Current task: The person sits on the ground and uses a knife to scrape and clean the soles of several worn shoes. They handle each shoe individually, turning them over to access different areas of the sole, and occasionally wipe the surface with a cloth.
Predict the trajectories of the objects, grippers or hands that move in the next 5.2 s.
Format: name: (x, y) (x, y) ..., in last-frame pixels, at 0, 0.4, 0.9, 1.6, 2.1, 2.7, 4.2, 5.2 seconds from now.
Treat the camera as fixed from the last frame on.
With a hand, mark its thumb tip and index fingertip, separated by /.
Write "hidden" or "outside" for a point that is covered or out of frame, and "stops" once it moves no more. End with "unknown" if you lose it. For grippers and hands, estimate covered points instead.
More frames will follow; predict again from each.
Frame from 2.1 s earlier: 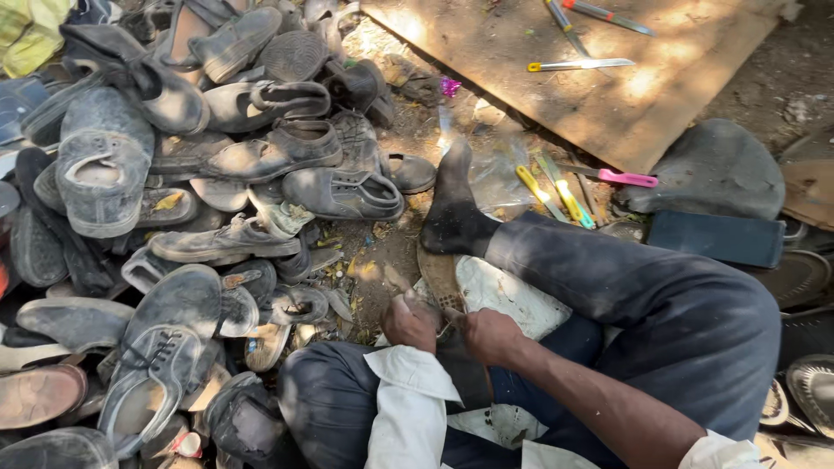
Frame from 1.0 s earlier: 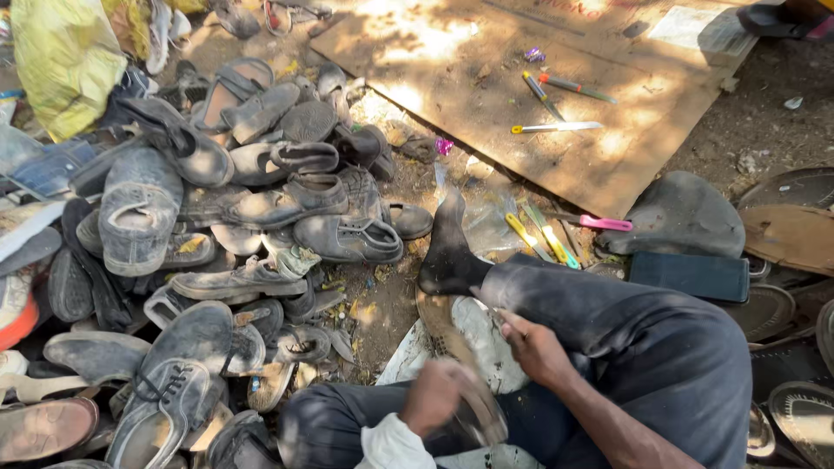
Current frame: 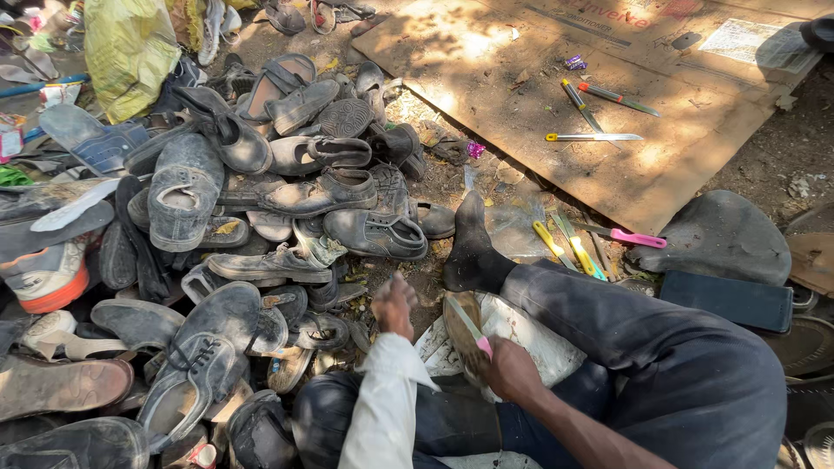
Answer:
pink-handled knife: (472, 328) (472, 330) (762, 343) (544, 346) (530, 401) (449, 313) (481, 343) (496, 359)
brown shoe sole: (464, 335) (454, 340) (656, 309) hidden hidden hidden hidden hidden
dusty gray lace-up shoe: (375, 234) (386, 265) (417, 332) (411, 331) (449, 325) (431, 304) (461, 298) (489, 290)
left hand: (398, 275)/(397, 278) (374, 292)/(389, 290) (388, 321)/(384, 327) (417, 349)/(411, 340) (457, 329)/(457, 324) (444, 328)/(442, 327) (474, 325)/(469, 324) (494, 304)/(499, 303)
right hand: (481, 367)/(492, 357) (480, 359)/(489, 356) (566, 347)/(563, 353) (556, 375)/(553, 388) (544, 424)/(547, 428) (454, 325)/(463, 328) (485, 352)/(492, 365) (503, 343)/(508, 353)

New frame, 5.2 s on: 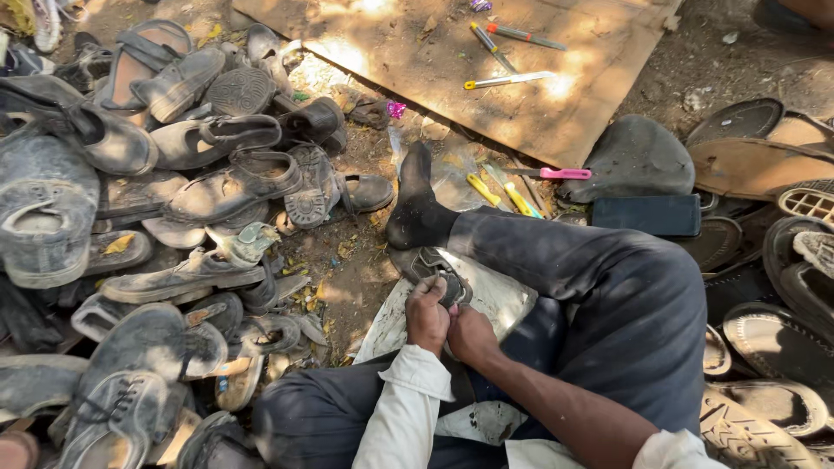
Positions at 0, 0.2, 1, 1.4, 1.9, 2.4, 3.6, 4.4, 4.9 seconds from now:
pink-handled knife: (451, 333) (454, 335) (463, 307) (449, 314) (432, 322) (416, 330) (435, 323) (439, 328) (440, 353)
dusty gray lace-up shoe: (431, 274) (442, 286) (396, 311) (378, 313) (375, 304) (369, 301) (404, 290) (395, 285) (394, 287)
left hand: (439, 280)/(444, 279) (431, 277)/(433, 271) (449, 308)/(453, 308) (423, 282)/(410, 282) (393, 266)/(385, 276) (378, 268)/(380, 267) (411, 277)/(401, 272) (390, 270)/(393, 276) (387, 271)/(394, 273)
right hand: (455, 317)/(461, 325) (455, 338)/(461, 346) (459, 316)/(466, 325) (434, 301)/(439, 307) (423, 308)/(427, 315) (423, 337)/(424, 335) (434, 327)/(444, 341) (441, 337)/(455, 351) (440, 366)/(448, 385)

